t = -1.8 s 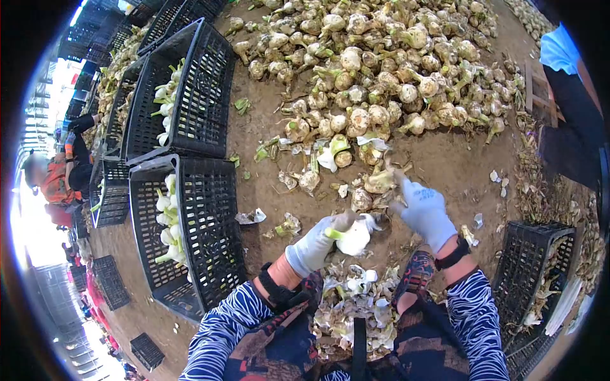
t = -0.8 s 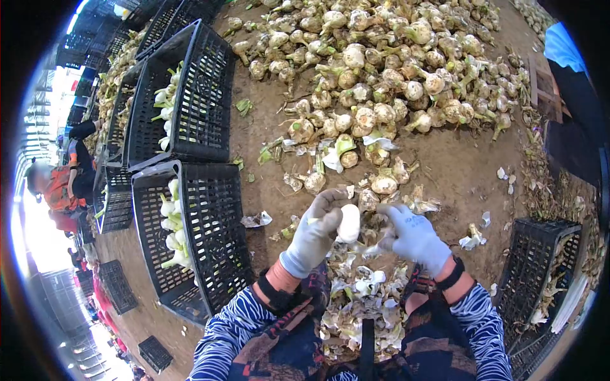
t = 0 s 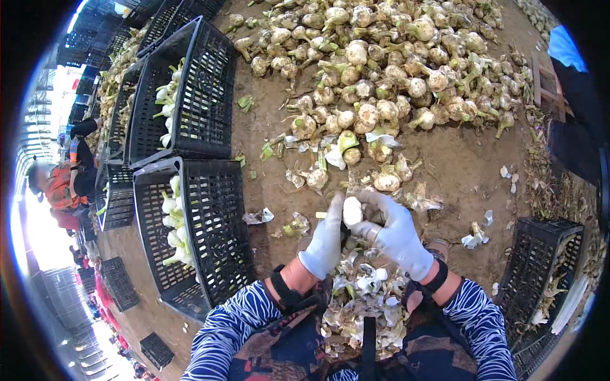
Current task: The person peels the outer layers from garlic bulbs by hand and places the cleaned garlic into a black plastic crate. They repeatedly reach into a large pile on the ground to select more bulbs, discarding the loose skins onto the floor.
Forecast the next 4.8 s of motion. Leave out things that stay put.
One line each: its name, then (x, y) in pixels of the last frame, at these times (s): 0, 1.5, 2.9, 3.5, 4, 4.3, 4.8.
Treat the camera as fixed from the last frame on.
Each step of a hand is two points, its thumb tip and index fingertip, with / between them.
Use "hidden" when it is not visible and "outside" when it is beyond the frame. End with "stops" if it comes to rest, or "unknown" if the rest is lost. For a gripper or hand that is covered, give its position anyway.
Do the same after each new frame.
garlic bulb with green stem: (352, 211) (353, 223) (361, 239) (358, 240) (351, 238) (356, 243) (354, 238)
large garlic bulb with stalk: (386, 181) (386, 181) (367, 219) (368, 215) (365, 214) (372, 217) (370, 219)
left hand: (338, 199)/(362, 213) (364, 213)/(384, 222) (374, 237)/(362, 198) (380, 235)/(363, 193) (372, 234)/(358, 189) (371, 238)/(368, 193) (379, 243)/(367, 197)
right hand: (357, 227)/(362, 197) (372, 197)/(370, 184) (378, 209)/(369, 203) (385, 209)/(373, 203) (388, 215)/(375, 204) (390, 214)/(380, 210) (393, 201)/(384, 208)

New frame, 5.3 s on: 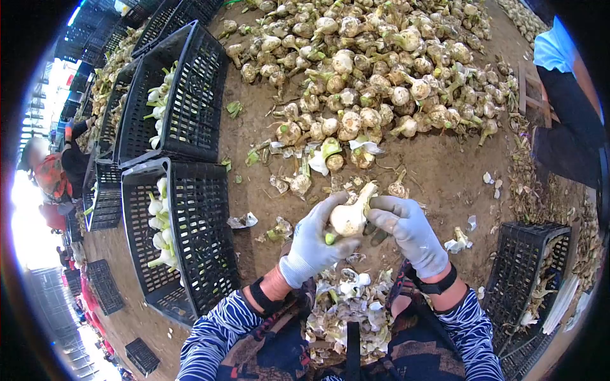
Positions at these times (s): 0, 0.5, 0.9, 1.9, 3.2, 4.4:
garlic bulb with green stem: (332, 238) (336, 241) (337, 245) (318, 253) (328, 254) (318, 242)
large garlic bulb with stalk: (349, 219) (359, 206) (341, 211) (337, 223) (346, 229) (331, 212)
left hand: (357, 241)/(342, 197) (339, 215)/(344, 194) (330, 208)/(348, 204) (327, 233)/(346, 215) (331, 220)/(356, 220) (315, 208)/(315, 202)
right hand: (375, 209)/(363, 210) (381, 205)/(376, 202) (372, 216)/(361, 205) (355, 241)/(360, 208) (381, 215)/(375, 208) (345, 231)/(358, 220)

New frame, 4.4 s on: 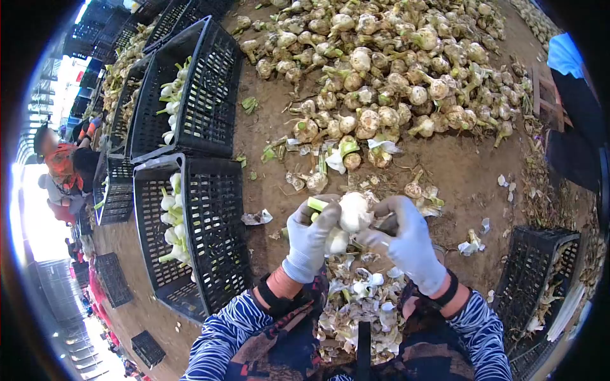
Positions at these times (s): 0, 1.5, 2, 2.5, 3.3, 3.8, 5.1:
garlic bulb with green stem: (336, 242) (322, 242) (314, 246) (311, 236) hidden hidden hidden
large garlic bulb with stalk: (353, 212) (352, 224) (343, 232) (339, 214) hidden hidden hidden
garlic bulb with pale stalk: (370, 202) (370, 202) (370, 202) (370, 202) (370, 202) (346, 216) (375, 226)
left hand: (334, 208)/(334, 201) (329, 223)/(327, 205) (320, 226)/(318, 204) (318, 213)/(316, 193) (339, 210)/(355, 194) (349, 204)/(350, 201) (385, 251)/(377, 206)
right hand: (365, 231)/(377, 220) (383, 233)/(385, 213) (415, 203)/(416, 192) (354, 294)/(358, 294) (416, 212)/(419, 190) (377, 305)/(373, 293) (391, 226)/(384, 216)

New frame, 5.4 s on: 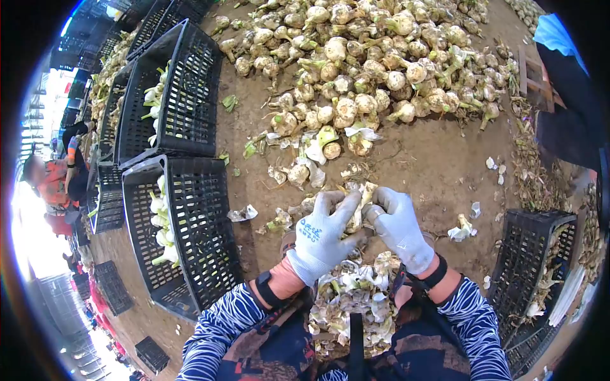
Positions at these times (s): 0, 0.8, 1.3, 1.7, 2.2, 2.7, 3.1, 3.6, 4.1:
garlic bulb with pale stalk: (355, 213) (340, 191) (346, 229) (343, 225) (356, 219) (347, 209) (349, 209) (349, 216) (349, 218)
left hand: (361, 235)/(356, 193) (331, 193)/(331, 177) (336, 217)/(357, 223) (330, 200)/(349, 213) (345, 208)/(346, 197) (365, 230)/(338, 188) (363, 225)/(344, 199) (370, 241)/(341, 197) (369, 241)/(340, 199)
right hand: (367, 211)/(366, 210) (366, 212)/(358, 203) (405, 168)/(394, 160) (357, 218)/(355, 200) (364, 193)/(350, 201) (368, 206)/(358, 198) (372, 212)/(356, 209) (368, 222)/(361, 209) (369, 220)/(366, 214)

